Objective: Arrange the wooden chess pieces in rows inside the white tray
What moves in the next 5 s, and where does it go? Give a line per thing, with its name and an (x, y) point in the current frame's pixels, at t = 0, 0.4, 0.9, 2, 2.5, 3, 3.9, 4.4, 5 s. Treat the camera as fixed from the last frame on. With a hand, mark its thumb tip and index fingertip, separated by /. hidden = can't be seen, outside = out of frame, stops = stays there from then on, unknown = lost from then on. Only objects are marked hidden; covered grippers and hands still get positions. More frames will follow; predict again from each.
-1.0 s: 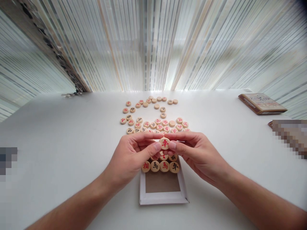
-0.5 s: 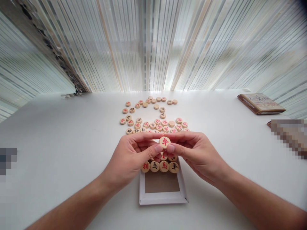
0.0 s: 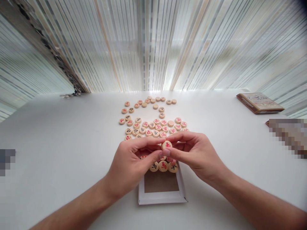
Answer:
wooden chess piece with red 車: (167, 147) (167, 150) (165, 146) (169, 150) (166, 148) (165, 146) (162, 143) stops
left hand: (169, 153)/(170, 142) (168, 156)/(172, 145) (168, 155)/(170, 137) (168, 158)/(178, 145) (161, 152)/(171, 145) (161, 150)/(169, 143) (165, 148)/(168, 137) (163, 143)/(169, 133) (164, 144)/(170, 132)
right hand: (161, 160)/(163, 144) (164, 149)/(165, 150) (163, 161)/(163, 144) (163, 161)/(168, 157) (169, 151)/(163, 150) (168, 152)/(163, 145) (167, 149)/(160, 134) (168, 152)/(163, 134) (167, 156)/(165, 137)

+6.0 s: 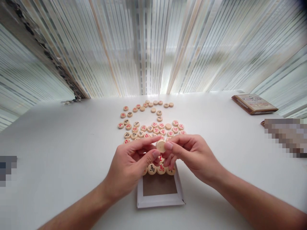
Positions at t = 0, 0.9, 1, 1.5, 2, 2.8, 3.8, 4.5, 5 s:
wooden chess piece with red 車: (161, 146) (163, 151) (163, 149) (166, 153) (165, 153) (161, 155) (143, 185) stops
left hand: (163, 152)/(165, 140) (163, 156)/(170, 144) (164, 155)/(168, 142) (162, 158)/(169, 147) (164, 158)/(168, 146) (154, 153)/(161, 153) (144, 141)/(150, 138) (142, 138)/(148, 135) (136, 132)/(140, 129)
right hand: (162, 151)/(159, 152) (163, 150)/(167, 159) (162, 154)/(165, 158) (159, 160)/(167, 160) (159, 160)/(165, 159) (158, 162)/(155, 151) (146, 189)/(146, 193) (143, 189)/(152, 196) (178, 125)/(176, 129)

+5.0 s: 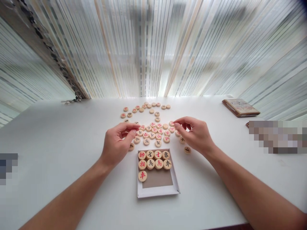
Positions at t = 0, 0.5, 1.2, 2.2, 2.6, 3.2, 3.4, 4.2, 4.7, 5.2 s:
wooden chess piece with red 車: (167, 133) (167, 133) (172, 131) (158, 145) (160, 148) (158, 146) (159, 145) (161, 144) (164, 150) (161, 148)
left hand: (137, 130)/(140, 128) (139, 131)/(143, 129) (141, 133)/(145, 132) (159, 148)/(159, 143) (160, 150)/(161, 145) (161, 146)/(163, 138) (163, 146)/(164, 137) (163, 150)/(164, 140) (162, 153)/(168, 145) (161, 154)/(165, 144)
right hand: (175, 125)/(173, 128) (172, 135)/(165, 133) (170, 134)/(171, 132) (158, 152)/(162, 146) (158, 154)/(163, 150) (160, 145)/(156, 139) (160, 143)/(155, 136) (159, 152)/(156, 139) (158, 158)/(163, 151) (162, 146)/(161, 151)

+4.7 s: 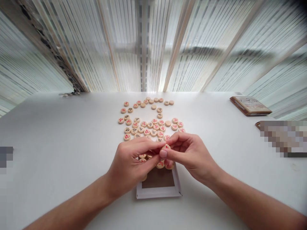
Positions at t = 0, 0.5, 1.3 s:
right hand: (160, 160)/(165, 150) (164, 146)/(163, 151) (161, 169)/(168, 154)

